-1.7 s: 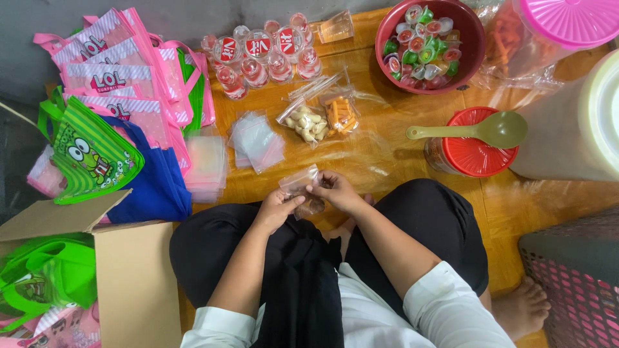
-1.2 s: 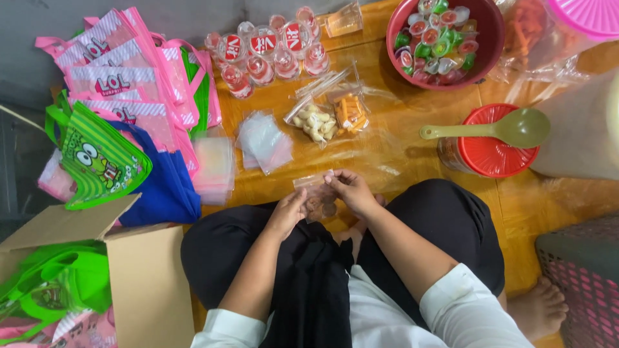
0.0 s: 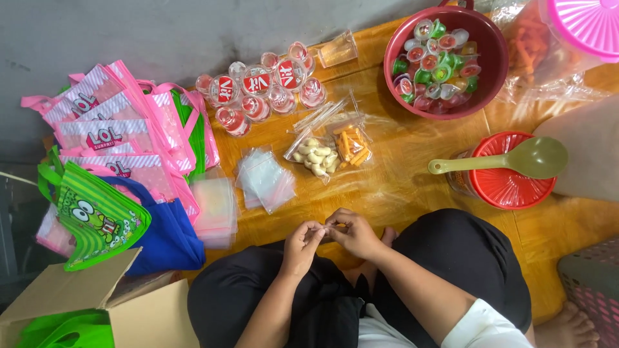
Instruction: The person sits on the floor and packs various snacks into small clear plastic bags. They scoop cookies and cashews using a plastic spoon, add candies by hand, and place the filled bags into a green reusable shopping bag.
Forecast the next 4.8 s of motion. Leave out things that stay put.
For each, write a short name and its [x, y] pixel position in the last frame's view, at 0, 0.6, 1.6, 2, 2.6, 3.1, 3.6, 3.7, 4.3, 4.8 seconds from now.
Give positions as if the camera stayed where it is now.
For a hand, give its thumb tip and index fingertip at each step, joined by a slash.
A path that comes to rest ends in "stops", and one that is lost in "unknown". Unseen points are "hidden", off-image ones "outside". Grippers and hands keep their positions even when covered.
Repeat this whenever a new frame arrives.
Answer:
clear zip bag of brown cookies: [324, 232] [330, 232] [388, 145] [386, 150] stops
olive green plastic spoon: [509, 160] [509, 160] [509, 160] [509, 160] [535, 167] [525, 124] stops
clear zip bag for jelly cups: hidden hidden hidden [269, 176] [396, 146] [358, 210] [335, 250] [342, 263] [336, 283] [333, 257]
left hand: [326, 229]/[325, 228] [320, 230]/[318, 233] [279, 199]/[277, 190] [250, 179]/[260, 173] [298, 152]/[369, 128] [322, 225]/[326, 210] [321, 250]/[327, 229] [337, 255]/[341, 235] [328, 271]/[322, 281] [327, 243]/[309, 251]
right hand: [326, 232]/[324, 229] [333, 229]/[357, 222] [385, 154]/[400, 153] [394, 177]/[417, 159] [441, 215]/[453, 192] [536, 191]/[483, 197] [408, 219]/[398, 211] [358, 253]/[350, 258] [337, 274]/[337, 273] [340, 244]/[339, 244]

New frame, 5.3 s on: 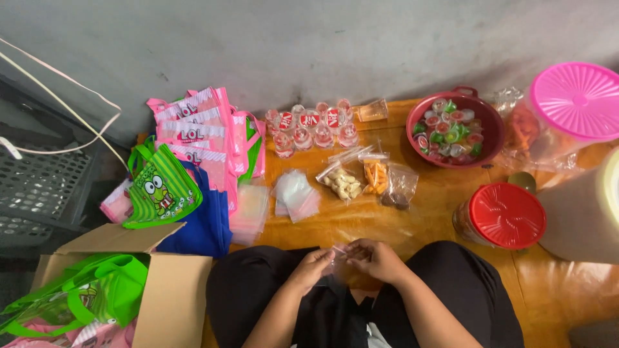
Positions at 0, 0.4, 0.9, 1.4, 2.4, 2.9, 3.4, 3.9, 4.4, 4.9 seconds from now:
clear zip bag for jelly cups: [339, 263] [356, 266] [350, 267] [332, 239] [334, 237] [336, 239] [328, 241] stops
red mini jelly cup: hidden hidden hidden hidden hidden [396, 177] [327, 245] [328, 247] hidden hidden
left hand: [334, 253]/[343, 252] [349, 269]/[354, 252] [359, 283]/[361, 262] [336, 238]/[336, 220] [339, 243]/[340, 227] [342, 250]/[341, 228] [341, 249]/[338, 228] [333, 245]/[334, 226] stops
right hand: [349, 263]/[345, 250] [348, 281]/[345, 277] [355, 300]/[354, 291] [450, 153]/[449, 136] [419, 164]/[429, 155] [402, 163]/[385, 165] [347, 246]/[330, 220] [373, 193]/[371, 183] [411, 148]/[410, 142] [423, 145]/[420, 144]

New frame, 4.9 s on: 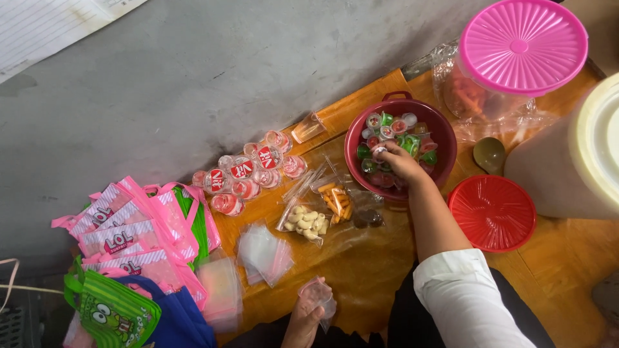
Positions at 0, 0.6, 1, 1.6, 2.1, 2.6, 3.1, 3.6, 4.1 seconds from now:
clear zip bag for jelly cups: [318, 300] [318, 307] [319, 327] [322, 324] [322, 326] [312, 314] [319, 303] [321, 322] [322, 325]
purple mini jelly cup: [379, 153] [318, 281] [318, 340] outside [327, 321] [310, 304] [313, 293] [322, 316] hidden
left hand: [319, 307]/[319, 281] [331, 319]/[328, 295] [339, 331]/[331, 308] [338, 331]/[330, 306] [329, 337]/[324, 303] [324, 315]/[310, 289] [326, 305]/[321, 279] [315, 313]/[324, 293] [324, 314]/[323, 308]
right hand: [376, 154]/[372, 152] [316, 302]/[308, 282] outside/[307, 332] outside outside/[322, 343] [378, 203]/[380, 207] [355, 234]/[360, 203] [327, 307]/[331, 304] [324, 319]/[323, 316]

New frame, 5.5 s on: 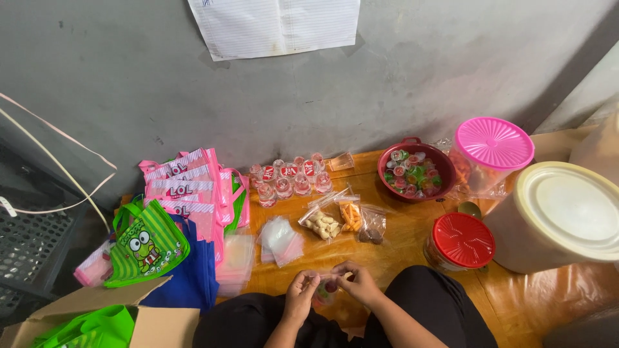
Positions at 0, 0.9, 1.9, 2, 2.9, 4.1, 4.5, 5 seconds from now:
clear zip bag for jelly cups: [327, 287] [327, 295] [325, 291] [323, 282] [375, 222] [376, 211] stops
left hand: [318, 277]/[318, 277] [324, 285]/[326, 287] [313, 273]/[309, 282] [306, 269]/[302, 275] [308, 268]/[313, 265] [322, 273]/[325, 274] [326, 276]/[329, 277] [224, 241]/[208, 237]
right hand: [332, 278]/[332, 273] [330, 288]/[328, 287] [334, 278]/[351, 283] [333, 280]/[341, 270] [389, 217]/[386, 222] [402, 215]/[406, 220] [378, 231]/[380, 233] [374, 229]/[378, 230]

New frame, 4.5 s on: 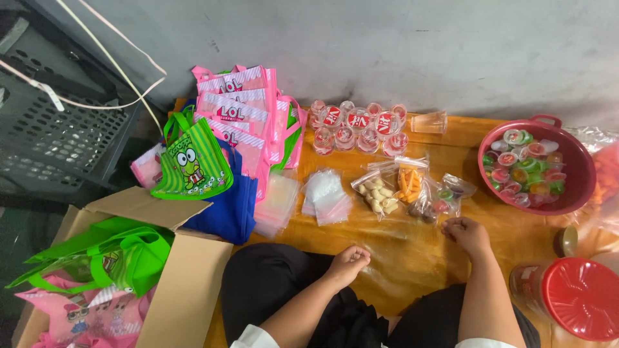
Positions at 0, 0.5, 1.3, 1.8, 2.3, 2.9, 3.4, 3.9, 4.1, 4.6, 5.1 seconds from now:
green striped frog tote bag: [192, 162] [192, 162] [192, 164] [334, 219] [436, 299] [392, 295] [379, 285] [372, 287] [368, 294] [391, 291] [380, 266]
left hand: [368, 259]/[370, 259] [267, 184]/[252, 175] [185, 176]/[182, 184] [291, 277]/[305, 263] [344, 319]/[341, 261] [360, 279]/[357, 270] [350, 257]/[344, 266] [337, 248]/[342, 246] [335, 241]/[328, 248] [347, 257]/[344, 250] [327, 240]/[323, 235]
right hand: [444, 223]/[445, 225] [440, 220]/[445, 221] [437, 224]/[438, 223] [403, 250]/[447, 217] [447, 299]/[437, 275] [406, 286]/[392, 277] [402, 288]/[406, 295] [375, 338]/[364, 324] outside/[361, 345] outside/[397, 320] [406, 334]/[415, 329]

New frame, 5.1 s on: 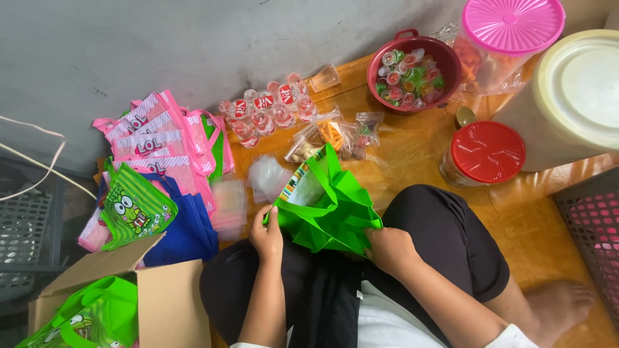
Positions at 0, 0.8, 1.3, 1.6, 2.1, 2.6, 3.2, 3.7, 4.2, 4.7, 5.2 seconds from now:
green striped frog tote bag: [327, 208] [330, 203] [335, 187] [337, 194] [332, 201] [336, 199] [332, 198] [330, 205] [328, 207] [328, 208] [327, 203]
clear sealed water cup: [324, 78] [324, 78] [324, 78] [324, 78] [324, 78] [324, 78] [330, 94] [312, 203] hidden hidden hidden
left hand: [274, 209]/[270, 207] [267, 209]/[267, 207] [343, 224]/[305, 211] [314, 223]/[318, 210] [301, 234]/[306, 215] [309, 228]/[309, 220] [299, 233]/[305, 201] [305, 226]/[286, 199] [287, 232]/[269, 201] [294, 244]/[274, 208] [295, 236]/[272, 199]
right hand: [370, 250]/[375, 242] [329, 218]/[341, 209] [324, 208]/[329, 194] [334, 216]/[339, 198] [337, 145]/[330, 145] [347, 122]/[345, 123] [332, 102]/[336, 88] [324, 213]/[304, 199] [345, 200]/[350, 195] [330, 185]/[323, 178] [352, 120]/[360, 113]

